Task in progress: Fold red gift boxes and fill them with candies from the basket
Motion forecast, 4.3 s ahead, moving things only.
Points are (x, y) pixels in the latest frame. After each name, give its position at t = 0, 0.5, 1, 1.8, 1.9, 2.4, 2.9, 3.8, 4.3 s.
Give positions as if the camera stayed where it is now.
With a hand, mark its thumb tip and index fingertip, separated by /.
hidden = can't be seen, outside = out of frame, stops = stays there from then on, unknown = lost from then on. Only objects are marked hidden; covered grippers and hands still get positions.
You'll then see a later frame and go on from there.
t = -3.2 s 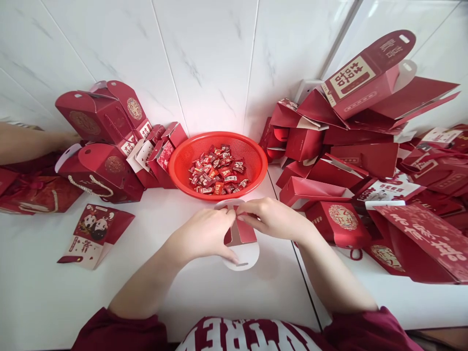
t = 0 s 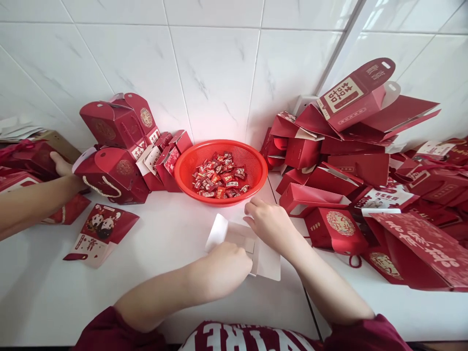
red gift box with white double-happiness label: (243, 248) (235, 238) (223, 222) (223, 240) stops
red candy packet with white heart design: hidden hidden hidden hidden hidden hidden hidden (207, 188) (208, 171)
right hand: (249, 217)/(250, 215) (238, 217)/(241, 224) (238, 204)/(236, 206) (214, 190)/(201, 184) (211, 194)/(195, 184) (208, 196)/(193, 187) (211, 190)/(191, 187) (215, 187)/(207, 178) (219, 177)/(220, 167)

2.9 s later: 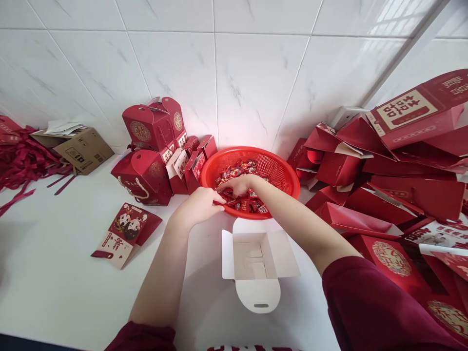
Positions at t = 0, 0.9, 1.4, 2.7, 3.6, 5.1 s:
red candy packet with white heart design: hidden (237, 196) (247, 181) (275, 181) (255, 249) (255, 260)
left hand: (224, 207)/(230, 204) (228, 205)/(230, 208) (251, 186)/(250, 184) (246, 203)/(238, 187) (241, 232)/(233, 235) (243, 222)/(235, 227)
right hand: (237, 197)/(215, 191) (245, 196)/(237, 186) (258, 188)/(259, 177) (281, 185)/(279, 179) (264, 246)/(258, 253) unknown

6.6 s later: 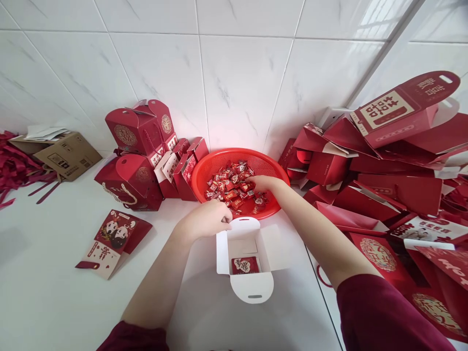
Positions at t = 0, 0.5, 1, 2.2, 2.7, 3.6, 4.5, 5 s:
red candy packet with gold print: hidden (249, 184) (251, 186) (253, 190) (264, 200) (268, 196) (247, 234) (239, 248)
left hand: (225, 227)/(218, 224) (226, 228)/(218, 226) (244, 213)/(227, 217) (265, 206)/(264, 203) (253, 194)/(254, 205) (254, 199)/(240, 209) (238, 225)/(245, 224) (233, 220)/(246, 221)
right hand: (249, 189)/(247, 185) (247, 190)/(247, 187) (251, 193)/(250, 199) (264, 196)/(261, 193) (270, 194)/(263, 188) (263, 202)/(259, 188) unknown

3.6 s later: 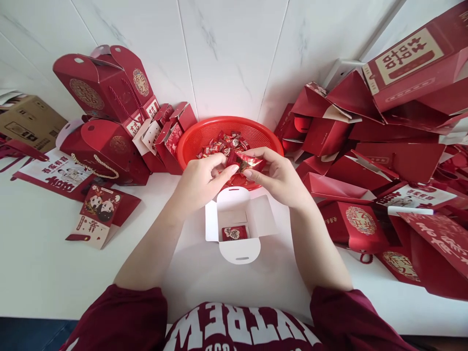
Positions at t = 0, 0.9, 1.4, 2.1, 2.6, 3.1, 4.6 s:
red gift box with white double-happiness label: (236, 222) (229, 225) (232, 224) (231, 240) (228, 234) (230, 229) (231, 224)
red candy packet with gold print: (249, 163) (230, 206) (224, 219) (220, 235) stops
left hand: (237, 169)/(223, 180) (222, 197)/(230, 196) (218, 193)/(232, 194) (230, 206)/(220, 218) (229, 198)/(236, 206) (228, 194)/(242, 199) (240, 183)/(243, 171)

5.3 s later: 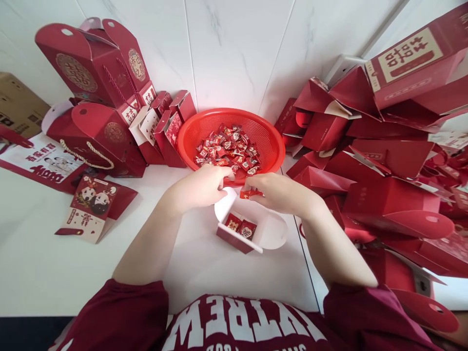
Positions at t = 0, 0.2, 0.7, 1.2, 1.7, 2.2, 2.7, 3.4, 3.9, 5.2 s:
red gift box with white double-happiness label: (242, 226) (237, 229) (235, 227) (235, 227) (238, 226) (245, 222) (245, 222) (247, 222) (243, 225) outside
small orange-red wrapped candy: (251, 193) (248, 206) (242, 213) (236, 220) (230, 227) (230, 227) (230, 227) hidden hidden hidden
left hand: (223, 192)/(231, 191) (217, 197)/(230, 194) (219, 203)/(229, 203) (215, 206)/(231, 205) (231, 191)/(237, 192) (227, 183)/(241, 185) (218, 246)/(222, 213) (235, 228)/(223, 196) (236, 239)/(243, 219) outside
right hand: (248, 196)/(245, 197) (245, 202)/(248, 206) (246, 216)/(240, 221) (232, 230)/(232, 237) (262, 196)/(253, 201) (286, 220)/(280, 202) (288, 256)/(286, 199) (258, 222)/(261, 197) (253, 227)/(243, 211) (266, 217)/(263, 203)

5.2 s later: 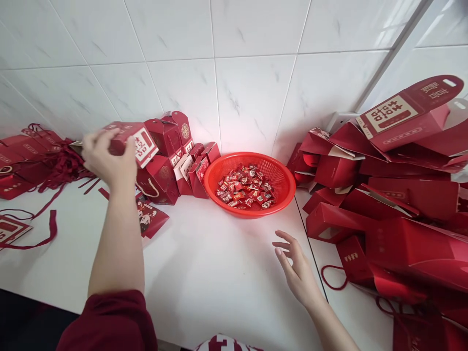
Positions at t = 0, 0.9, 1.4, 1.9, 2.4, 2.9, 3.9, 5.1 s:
red gift box with white double-happiness label: (130, 144) (140, 149) (142, 148) (147, 148) stops
plain red gift box with rounded flaps: (413, 252) (413, 252) (413, 252) (413, 252) (417, 233) (273, 253) (263, 246) (242, 262)
left hand: (133, 142)/(117, 135) (160, 163)/(119, 155) (164, 163)/(146, 158) unknown
right hand: (279, 249)/(277, 235) (276, 249)/(276, 234) (274, 249)/(272, 236) (366, 244)/(359, 229) (448, 232)/(420, 216) (293, 232)/(279, 229) (275, 233)/(273, 234) (272, 263)/(270, 279)

